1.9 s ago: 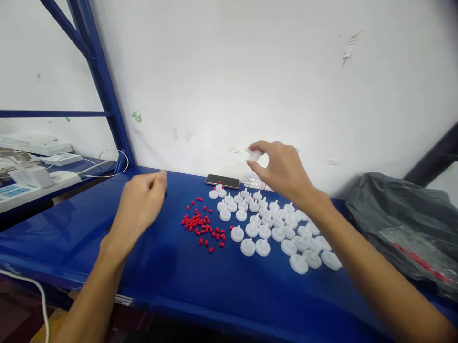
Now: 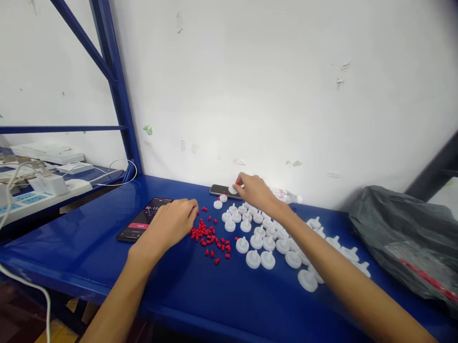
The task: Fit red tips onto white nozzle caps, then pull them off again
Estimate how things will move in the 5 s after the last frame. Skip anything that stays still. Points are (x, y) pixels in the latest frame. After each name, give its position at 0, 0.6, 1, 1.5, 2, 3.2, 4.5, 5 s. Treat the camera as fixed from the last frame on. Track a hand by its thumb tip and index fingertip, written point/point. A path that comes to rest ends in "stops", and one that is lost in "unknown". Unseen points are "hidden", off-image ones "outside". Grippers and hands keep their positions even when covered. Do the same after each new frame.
white nozzle cap: (233, 190) (227, 199) (223, 201) (245, 171) (283, 187) hidden hidden hidden
white nozzle cap: (218, 204) (218, 204) (218, 204) (218, 204) (218, 204) (218, 204) (223, 201) (290, 160)
left hand: (196, 208)/(197, 217) (223, 202)/(222, 203) (217, 201)/(215, 212) (200, 190)/(194, 212) (187, 219)/(194, 221) (188, 217)/(196, 220) (214, 200)/(208, 217) (193, 203)/(194, 214)
right hand: (236, 187)/(237, 188) (223, 201)/(219, 193) (219, 205)/(214, 197) (249, 174)/(239, 170) (275, 187)/(277, 187) (223, 200)/(225, 197) (216, 211)/(214, 203) (288, 166)/(284, 159)

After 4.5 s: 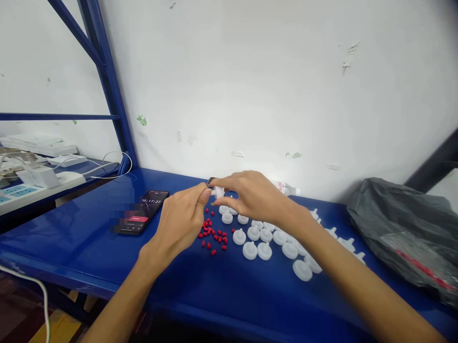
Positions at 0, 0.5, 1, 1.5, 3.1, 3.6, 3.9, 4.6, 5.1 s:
white nozzle cap: (218, 192) (289, 150) (291, 191) hidden hidden hidden hidden hidden hidden
white nozzle cap: (220, 190) (220, 190) (220, 190) (220, 190) (275, 167) (301, 198) (299, 207) (300, 211) hidden
left hand: (208, 191)/(203, 209) (188, 195)/(190, 206) (178, 214)/(184, 218) (190, 211)/(192, 219) (162, 172)/(159, 200) (181, 211)/(188, 212) (190, 214)/(195, 217) (197, 203)/(200, 207) (198, 204)/(199, 203)
right hand: (211, 203)/(209, 194) (287, 157)/(283, 149) (289, 188)/(289, 189) (281, 191)/(282, 192) (264, 169)/(266, 166) (301, 194)/(300, 195) (297, 201)/(300, 207) (333, 185)/(318, 198) (332, 188)/(311, 198)

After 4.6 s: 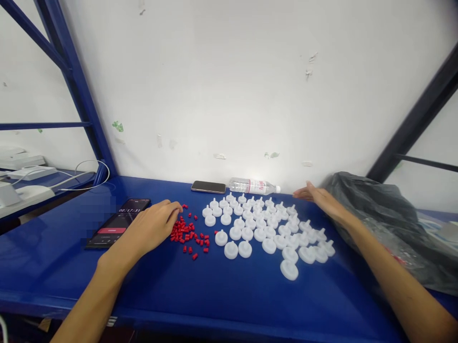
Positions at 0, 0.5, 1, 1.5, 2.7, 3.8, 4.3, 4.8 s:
left hand: (177, 209)/(182, 213) (178, 210)/(181, 209) (182, 221)/(181, 210) (181, 224)/(184, 215) (180, 227)/(184, 221) stops
right hand: (307, 182)/(295, 195) (306, 185)/(290, 195) (305, 186)/(288, 196) (302, 186)/(284, 199) (298, 187)/(282, 201) (293, 188)/(281, 201) (290, 190)/(281, 202) (289, 191)/(281, 202)

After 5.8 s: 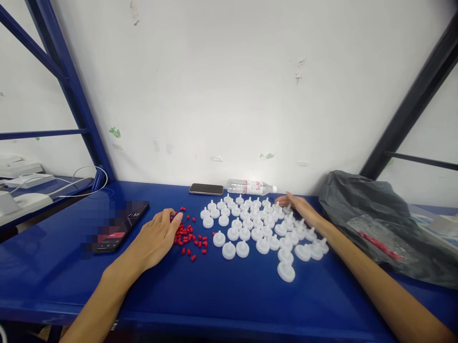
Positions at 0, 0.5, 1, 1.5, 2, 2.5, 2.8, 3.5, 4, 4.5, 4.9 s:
white nozzle cap: hidden hidden hidden hidden (286, 210) (286, 210) (287, 211) (267, 224) (239, 243) (237, 246) (230, 237)
small red tip: hidden hidden hidden hidden hidden hidden hidden hidden (208, 229) (218, 240) (218, 235)
left hand: (176, 220)/(179, 218) (174, 216)/(176, 225) (175, 225)/(181, 219) (177, 228)/(183, 220) (182, 228)/(181, 234) (182, 250)/(184, 255) (177, 249)/(182, 254) (191, 226)/(191, 228) (210, 231)/(212, 227) (221, 242)/(223, 244) (221, 237)/(224, 239)
right hand: (284, 190)/(277, 202) (285, 190)/(277, 201) (285, 190)/(277, 201) (284, 192)/(278, 200) (278, 203)/(277, 201) (281, 200)/(279, 199) (285, 204)/(285, 205) (315, 186)/(314, 189) (216, 245)/(223, 216) (211, 252)/(218, 222) (211, 253)/(219, 224)

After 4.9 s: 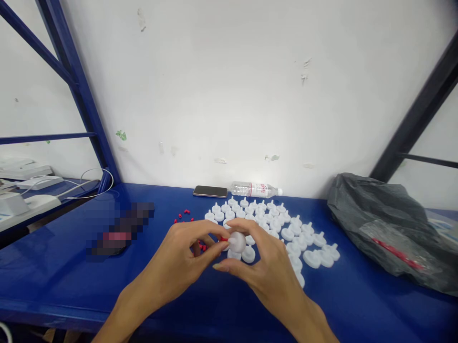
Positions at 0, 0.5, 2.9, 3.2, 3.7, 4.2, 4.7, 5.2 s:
white nozzle cap: (234, 255) (234, 255) (231, 266) (227, 252) (237, 252) (241, 249) (236, 244) (236, 241)
left hand: (228, 242)/(230, 243) (224, 236)/(225, 237) (186, 243)/(190, 249) (195, 263)/(197, 269) (202, 252)/(204, 260) (229, 246)/(231, 248) (227, 235)/(228, 238) (225, 239)/(226, 244)
right hand: (218, 258)/(225, 227) (229, 246)/(227, 225) (235, 260)/(231, 262) (235, 254)/(233, 257) (228, 254)/(226, 243) (226, 251)/(233, 248) (229, 252)/(220, 237) (231, 250)/(229, 222)

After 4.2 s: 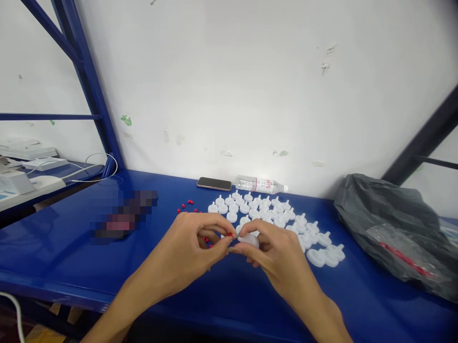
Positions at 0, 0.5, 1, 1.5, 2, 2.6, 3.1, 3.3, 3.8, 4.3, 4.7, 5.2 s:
white nozzle cap: (248, 242) (243, 237) (244, 233) (249, 234) (250, 237) (221, 223) (158, 221) (144, 244) (147, 243) stops
white nozzle cap: (252, 248) (252, 248) (252, 248) (252, 248) (252, 248) (252, 248) (252, 248) (250, 248) (245, 250) (243, 254) (241, 247) (239, 248)
small red tip: (230, 234) (230, 227) (231, 227) hidden hidden (210, 219) (150, 216) (150, 219) (150, 226) (150, 234) stops
small red tip: hidden hidden hidden hidden hidden hidden hidden hidden hidden hidden (207, 238) (227, 242)
left hand: (236, 238)/(237, 241) (235, 228)/(234, 230) (232, 231)/(232, 236) (236, 230)/(223, 253) (237, 231)/(228, 257) (214, 222)/(212, 226) (153, 217)/(152, 222) (145, 234)/(143, 242) (185, 239)/(185, 240) (189, 245)/(197, 249) (201, 241)/(199, 251) (224, 241)/(229, 246)
right hand: (232, 243)/(238, 241) (234, 244)/(226, 228) (237, 243)/(236, 214) (240, 246)/(244, 223) (238, 247)/(246, 228) (236, 244)/(237, 216) (251, 232)/(246, 230) (258, 243)/(254, 239) (251, 257)/(246, 246) (246, 257)/(245, 251) (244, 251)/(237, 243) (240, 252)/(232, 243)

